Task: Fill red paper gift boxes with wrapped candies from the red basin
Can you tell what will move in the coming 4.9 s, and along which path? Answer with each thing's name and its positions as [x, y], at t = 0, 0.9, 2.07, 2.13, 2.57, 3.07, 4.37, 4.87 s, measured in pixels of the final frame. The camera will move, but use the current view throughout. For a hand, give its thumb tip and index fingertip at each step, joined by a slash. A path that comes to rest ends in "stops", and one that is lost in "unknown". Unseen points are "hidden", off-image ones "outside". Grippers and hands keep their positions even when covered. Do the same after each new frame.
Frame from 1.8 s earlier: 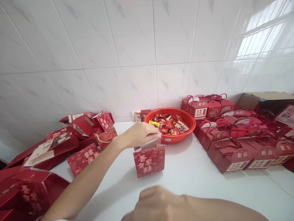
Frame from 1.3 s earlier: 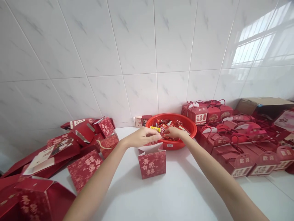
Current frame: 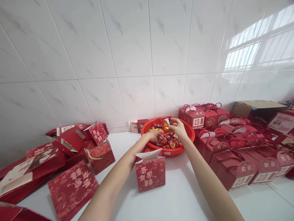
handful of wrapped candies: [169, 123] [173, 128] [168, 131] [168, 131] [172, 126] [173, 126] [174, 127] [169, 126]
left hand: [157, 145]/[163, 134] [166, 127]/[165, 129] [166, 126]/[160, 131] [165, 126]/[160, 131] [163, 131]/[163, 132] [164, 146]/[167, 144] [163, 145]/[167, 143] [164, 124]/[162, 123]
right hand: [169, 127]/[169, 120] [170, 123]/[171, 122] [165, 129]/[166, 127] [166, 129]/[167, 127] [170, 122]/[172, 121] [172, 121]/[173, 120] [173, 123]/[174, 122] [170, 122]/[171, 120]

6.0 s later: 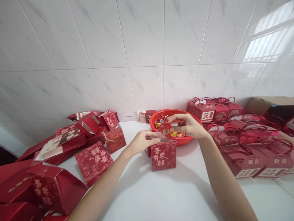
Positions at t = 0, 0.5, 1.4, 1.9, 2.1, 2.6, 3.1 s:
handful of wrapped candies: [167, 127] [165, 134] [166, 141] hidden hidden hidden hidden
left hand: [161, 140]/[162, 140] [162, 147]/[164, 135] [162, 148]/[164, 136] [162, 145]/[164, 136] [161, 144]/[161, 125] [162, 146]/[160, 147] [161, 146]/[163, 145]
right hand: [170, 130]/[168, 124] [166, 136]/[163, 132] [166, 145]/[164, 148] [170, 138]/[165, 125] [172, 146]/[165, 134] [173, 145]/[177, 143] [169, 144]/[178, 143]

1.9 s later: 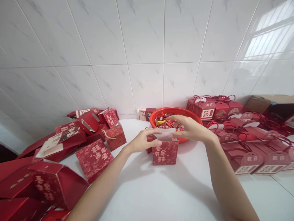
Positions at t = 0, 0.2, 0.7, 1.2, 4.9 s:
left hand: [162, 142]/[164, 134] [161, 141]/[161, 123] [162, 144]/[161, 144] [161, 143]/[164, 143] unknown
right hand: [170, 135]/[165, 122] [172, 144]/[165, 132] [173, 142]/[177, 140] [169, 142]/[178, 140] [181, 164]/[176, 164]

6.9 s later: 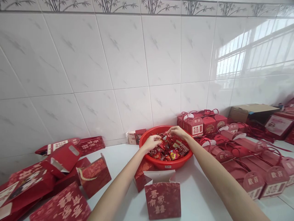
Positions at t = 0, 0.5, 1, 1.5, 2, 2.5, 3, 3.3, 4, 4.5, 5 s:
handful of wrapped candies: [166, 137] [169, 140] [168, 140] [174, 133] [179, 138] stops
left hand: [162, 142]/[163, 139] [163, 147]/[166, 142] [162, 146]/[165, 141] [161, 146]/[165, 142] [169, 159]/[171, 147] [165, 152]/[165, 153] [166, 159]/[166, 158] [162, 150]/[166, 147] [160, 160]/[167, 157] [160, 163]/[165, 156] [165, 158]/[166, 154]
right hand: [169, 134]/[167, 135] [170, 141]/[171, 139] [171, 145]/[168, 141] [172, 130]/[173, 128] [175, 133]/[176, 131] stops

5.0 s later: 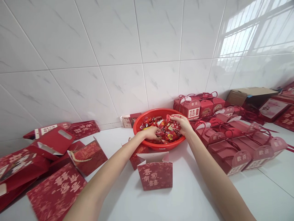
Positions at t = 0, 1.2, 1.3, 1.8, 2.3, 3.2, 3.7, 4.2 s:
red floral paper gift box: [156, 174] [156, 174] [156, 174] [156, 174] [156, 174] [156, 174] [159, 168] [159, 167]
handful of wrapped candies: [173, 122] [173, 123] [172, 123] [172, 122] [174, 122] [178, 117] [163, 139] [156, 151]
left hand: [159, 140]/[160, 136] [160, 133]/[162, 133] [160, 130]/[162, 129] [165, 124]/[164, 121] [163, 139]/[164, 139] [149, 154]/[152, 157] [151, 153]/[152, 150] [153, 160]/[153, 145]
right hand: [169, 118]/[172, 116] [169, 118]/[172, 116] [169, 119]/[172, 116] [168, 118]/[171, 115] [170, 117]/[173, 115] [177, 110]/[178, 105] [159, 142]/[158, 137] [154, 148]/[151, 148]

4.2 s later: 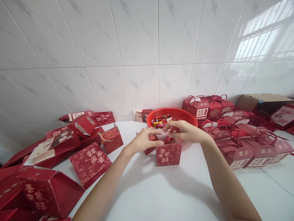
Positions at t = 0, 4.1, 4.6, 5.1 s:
red floral paper gift box: [169, 152] [293, 142] stops
gift box with cartoon couple: [143, 115] [142, 115] [140, 114] [155, 138]
left hand: [165, 144]/[164, 134] [140, 112]/[139, 111] [134, 108]/[134, 107] [159, 107]/[160, 107]
right hand: [168, 133]/[165, 133] [217, 141]/[215, 135] [203, 143]/[200, 140] [202, 144]/[199, 142]

